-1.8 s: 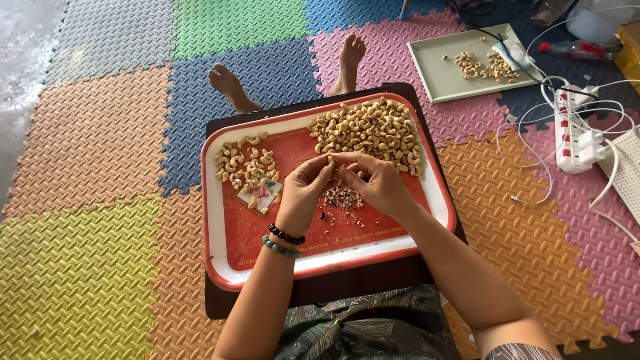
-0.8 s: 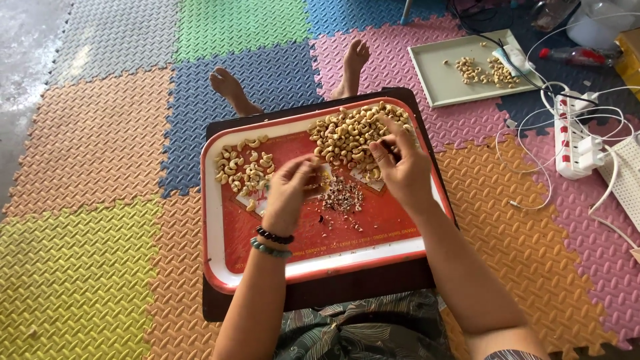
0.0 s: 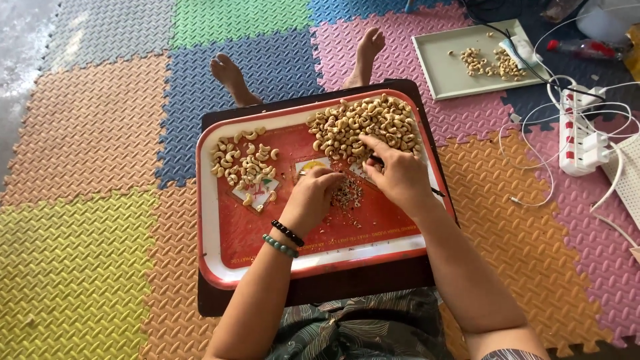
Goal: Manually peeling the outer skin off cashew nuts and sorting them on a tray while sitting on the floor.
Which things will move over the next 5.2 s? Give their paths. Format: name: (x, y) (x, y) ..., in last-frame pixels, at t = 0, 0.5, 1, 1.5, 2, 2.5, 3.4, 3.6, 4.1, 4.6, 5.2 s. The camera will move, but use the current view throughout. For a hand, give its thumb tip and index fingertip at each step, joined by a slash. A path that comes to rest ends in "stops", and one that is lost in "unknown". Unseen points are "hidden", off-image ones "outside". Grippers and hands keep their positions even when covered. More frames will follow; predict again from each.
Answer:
small black peeling knife: (378, 161) (373, 165) (374, 158) (375, 167) (372, 164) (365, 175) stops
cashew nut: hidden (337, 167) (347, 155) (332, 153) (344, 163) (332, 158) (335, 159) stops
left hand: (336, 183)/(345, 175) (330, 170)/(333, 161) (335, 163)/(345, 153) (331, 162)/(329, 145) (339, 170)/(337, 157) (329, 163)/(328, 150) (331, 166)/(335, 158) stops
right hand: (368, 169)/(364, 138) (342, 171)/(357, 129) (360, 160)/(363, 124) (351, 159)/(350, 137) (346, 170)/(349, 142) (342, 169)/(337, 149) (345, 169)/(338, 160) (345, 166)/(340, 160) (337, 170)/(333, 157) (338, 172)/(335, 156) (339, 171)/(336, 162)

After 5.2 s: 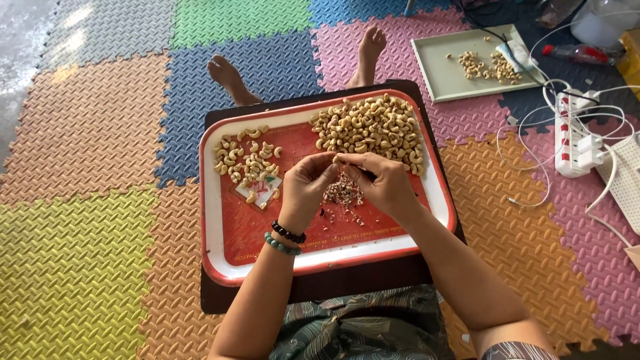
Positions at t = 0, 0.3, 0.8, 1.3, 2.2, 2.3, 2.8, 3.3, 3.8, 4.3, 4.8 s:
small black peeling knife: (368, 175) (367, 176) (368, 175) (367, 179) (370, 159) (364, 163) (370, 155) (370, 164) (370, 165) (372, 167) (376, 163)
cashew nut: hidden hidden hidden hidden hidden hidden (352, 158) (345, 165) (344, 167) (341, 166) (339, 161)
left hand: (337, 166)/(334, 154) (336, 168)/(334, 158) (334, 166)/(335, 156) (334, 166)/(335, 158) (285, 151)/(285, 140) (309, 158)/(311, 146) (335, 170)/(338, 150) (340, 169)/(344, 161) (341, 173)/(341, 166) (338, 168)/(337, 164) (330, 160)/(333, 155)
right hand: (341, 168)/(338, 160) (340, 173)/(335, 157) (342, 174)/(338, 157) (345, 169)/(338, 158) (361, 162)/(356, 131) (355, 167)/(350, 141) (358, 163)/(353, 133) (349, 175)/(351, 132) (349, 175)/(349, 128) (345, 173)/(350, 129) (349, 167)/(360, 123)

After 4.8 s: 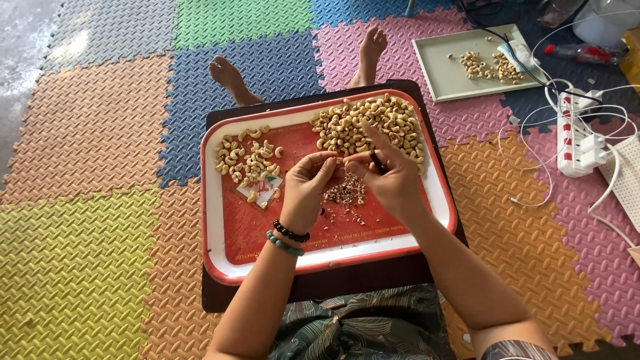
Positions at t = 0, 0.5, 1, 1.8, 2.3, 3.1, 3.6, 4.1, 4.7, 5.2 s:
small black peeling knife: (377, 162) (373, 164) (366, 168) (373, 161) (373, 164) (378, 158) (375, 161) (368, 171) stops
cashew nut: hidden hidden (344, 176) (344, 163) (340, 166) (345, 161) (344, 163) (334, 155) stops
left hand: (330, 160)/(334, 155) (341, 163)/(342, 156) (291, 147)/(293, 142) (343, 173)/(338, 160) (342, 171)/(337, 171) (337, 165)/(342, 163) (345, 168)/(342, 158) (329, 162)/(333, 152) (327, 164)/(327, 153) (330, 166)/(327, 155)
right hand: (349, 167)/(361, 122) (349, 167)/(363, 119) (351, 173)/(348, 136) (345, 167)/(364, 119) (346, 167)/(365, 119) (352, 160)/(369, 118) (346, 165)/(362, 122) (345, 163)/(340, 149) (342, 167)/(335, 153) (342, 170)/(335, 155)

